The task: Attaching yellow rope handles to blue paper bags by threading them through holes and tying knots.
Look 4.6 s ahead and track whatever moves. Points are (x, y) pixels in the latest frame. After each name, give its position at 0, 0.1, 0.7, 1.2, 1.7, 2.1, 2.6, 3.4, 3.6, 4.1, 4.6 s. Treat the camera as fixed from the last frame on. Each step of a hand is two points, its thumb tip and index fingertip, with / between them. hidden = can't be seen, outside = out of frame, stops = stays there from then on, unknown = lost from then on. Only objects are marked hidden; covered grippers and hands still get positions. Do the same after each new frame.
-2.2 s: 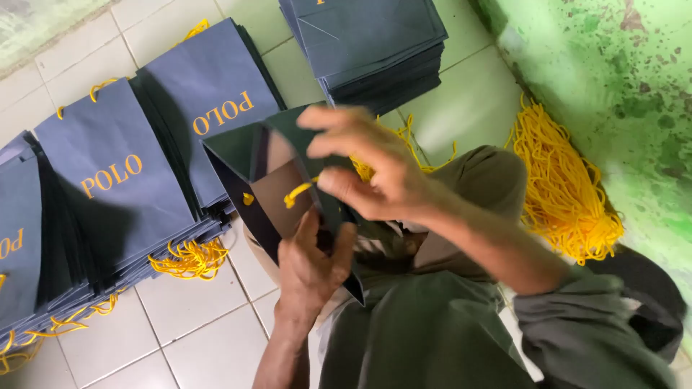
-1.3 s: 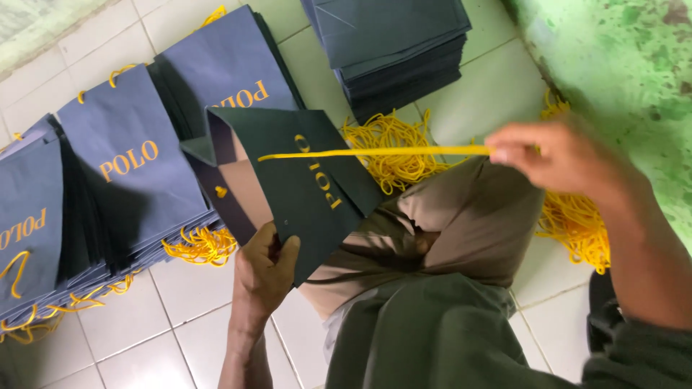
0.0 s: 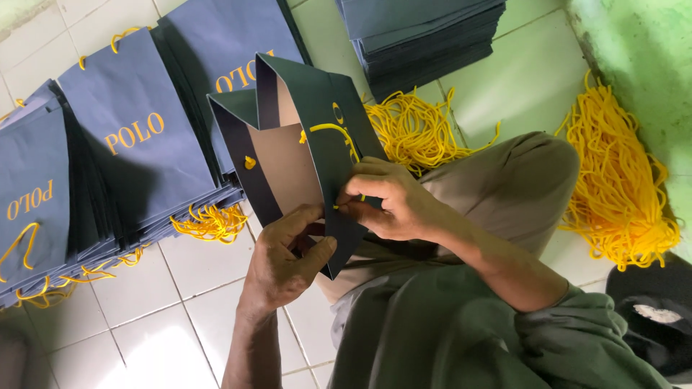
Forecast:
blue POLO paper bag: (297, 157) (296, 156) (293, 178) (300, 167) (298, 175) (315, 141) (331, 130) (309, 135) (301, 136) (311, 127) (314, 145)
yellow rope handle: (344, 138) (344, 138) (333, 143) (351, 136) (335, 139) (383, 91) (386, 98) (356, 101) (351, 101) (364, 100) (356, 109)
left hand: (325, 245)/(334, 217) (326, 243)/(332, 215) (340, 213)/(341, 211) (353, 210)/(352, 204) (353, 185)/(360, 188) (354, 170)/(369, 183) (338, 151)/(340, 160) (350, 168)/(355, 174) (348, 170)/(349, 160) (343, 164)/(349, 166) (343, 171)/(351, 177)
right hand: (334, 209)/(342, 208) (335, 203)/(345, 207) (360, 196)/(353, 199) (358, 189)/(345, 201) (372, 179)/(354, 173) (393, 155)/(368, 153) (385, 155)/(392, 160) (367, 155)/(350, 166) (358, 155)/(348, 164) (372, 159)/(355, 164) (355, 169)/(358, 174)

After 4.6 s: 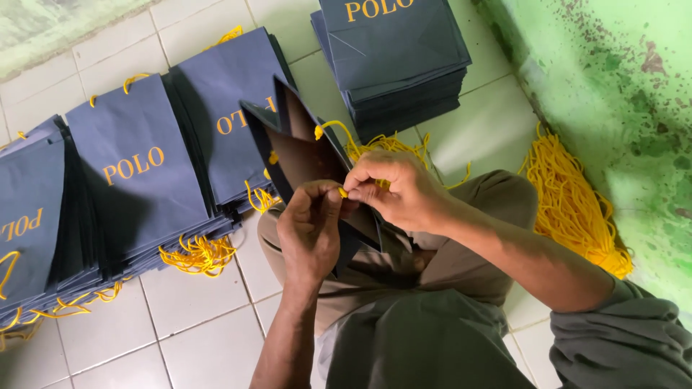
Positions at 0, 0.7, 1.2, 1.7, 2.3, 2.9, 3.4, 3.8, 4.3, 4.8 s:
blue POLO paper bag: (310, 168) (318, 166) (318, 170) (318, 167) (309, 184) (308, 179) (367, 115) (339, 99) (318, 164) (348, 202)
yellow rope handle: (348, 138) (363, 139) (366, 140) (363, 140) (354, 152) (394, 143) (407, 103) (381, 76) (288, 142) (280, 223)
left hand: (335, 192)/(342, 198) (339, 198)/(346, 209) (332, 196)/(347, 205) (362, 215)/(358, 207) (373, 233)/(355, 220) (350, 264)/(352, 246) (365, 187)/(304, 142) (372, 167)/(350, 138) (328, 226)/(301, 217) (344, 315)/(349, 309)
right hand: (346, 189)/(349, 193) (348, 203)/(345, 199) (358, 197)/(354, 199) (361, 198)/(364, 200) (364, 209)/(362, 205) (412, 146)/(402, 151) (418, 147)/(413, 146) (410, 143)/(414, 105) (454, 188)/(437, 200) (445, 182)/(451, 155)

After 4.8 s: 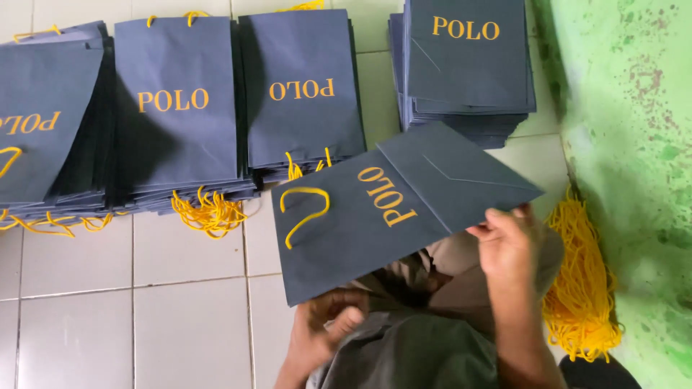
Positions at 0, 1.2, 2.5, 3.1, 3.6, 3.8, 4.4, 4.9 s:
blue POLO paper bag: (395, 205) (368, 198) (284, 69) (290, 78) (290, 74) (291, 75) (299, 66) (315, 51)
left hand: (363, 314)/(363, 309) (318, 253)/(313, 213) (282, 159)/(273, 154) (292, 196)/(287, 192) (280, 191)/(263, 186) (292, 156)/(276, 134) (327, 148)/(310, 133) (383, 106)/(381, 99)
right hand: (493, 218)/(507, 194) (456, 231)/(448, 187) (341, 105)/(343, 103) (334, 122)/(354, 100) (330, 130)/(349, 105) (330, 132)/(345, 111) (331, 134)/(342, 118) (486, 91)/(503, 84)

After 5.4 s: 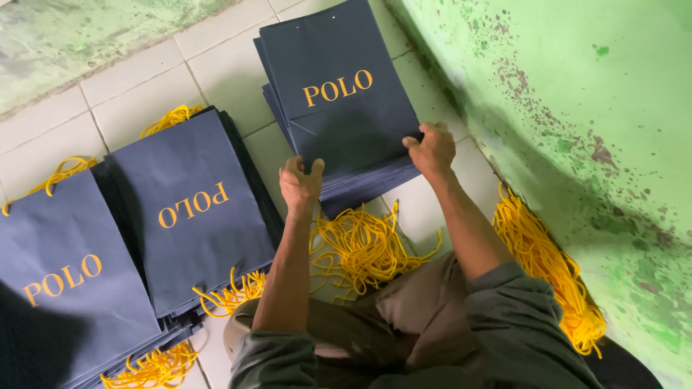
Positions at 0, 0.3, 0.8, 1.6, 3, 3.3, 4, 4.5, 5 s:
blue POLO paper bag: (339, 92) (347, 98) (389, 213) (250, 335) outside (285, 377) (260, 329) (262, 346) outside
yellow rope handle: hidden hidden hidden hidden hidden hidden hidden (352, 225) outside
left hand: (319, 164)/(304, 162) (321, 181)/(306, 175) (317, 254)/(304, 248) (118, 277)/(139, 213) outside outside/(272, 362) (256, 378)/(252, 362) (272, 382)/(272, 366) outside
right hand: (405, 141)/(421, 131) (408, 154)/(424, 148) (456, 293)/(462, 266) (387, 350)/(389, 345) outside/(322, 388) outside (360, 196)/(369, 194) (353, 220)/(360, 228) outside

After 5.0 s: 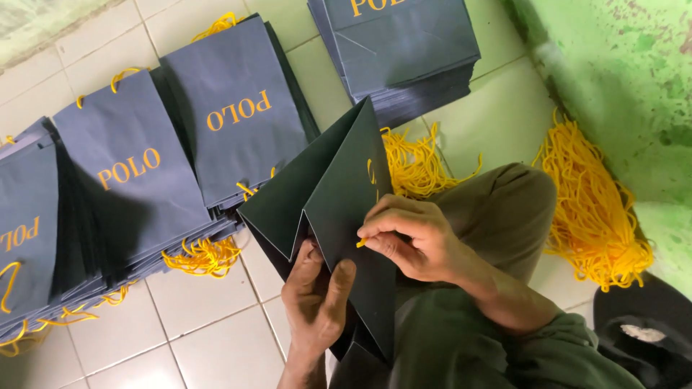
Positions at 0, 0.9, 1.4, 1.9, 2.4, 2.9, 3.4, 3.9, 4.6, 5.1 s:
blue POLO paper bag: (335, 221) (347, 214) (351, 218) (355, 222) (356, 220) (389, 220) (379, 218) (381, 221) (383, 221) (375, 221)
yellow rope handle: (363, 242) (371, 267) (419, 263) (391, 275) (397, 257) (403, 238) (408, 229) (400, 232) (402, 237) (396, 248)
left hand: (349, 269)/(353, 248) (374, 297)/(368, 265) (383, 298)/(379, 268) (386, 284)/(385, 263) (369, 263)/(376, 253) (389, 244)/(391, 240) (401, 239)/(405, 232) (399, 245)/(397, 245) (390, 242)/(395, 236) (388, 244)/(397, 251)
right hand: (366, 242)/(363, 235) (384, 270)/(380, 264) (399, 266)/(399, 265) (397, 277)/(396, 284) (393, 261)/(394, 245) (435, 230)/(426, 220) (418, 248)/(408, 239) (412, 242)/(409, 238) (417, 242)/(414, 240) (407, 243)/(409, 257)

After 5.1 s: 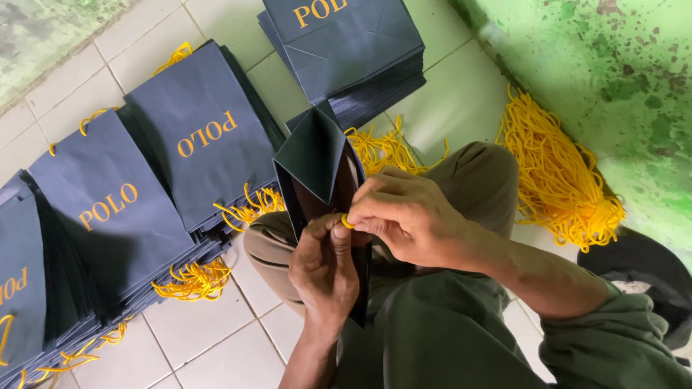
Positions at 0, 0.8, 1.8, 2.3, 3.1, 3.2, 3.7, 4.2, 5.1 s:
blue POLO paper bag: (322, 200) (320, 201) (324, 202) (316, 201) (315, 202) (314, 200) (307, 194) (291, 195) (274, 191)
yellow rope handle: (346, 221) (345, 223) (359, 221) (347, 225) (344, 224) (343, 228) (334, 207) (362, 198) (321, 184)
left hand: (341, 221)/(351, 227) (338, 222)/(345, 226) (357, 232)/(351, 222) (347, 238)/(337, 224) (343, 247)/(334, 247) (341, 251)/(334, 254) (336, 241)/(333, 228) (308, 267)/(294, 257) (305, 266)/(304, 244)
right hand: (351, 213)/(355, 226) (349, 221)/(358, 225) (371, 214)/(373, 216) (363, 215)/(364, 212) (354, 210)/(361, 206) (353, 215)/(362, 209) (349, 220)/(338, 197) (456, 174)/(444, 165) (339, 242)/(335, 235)

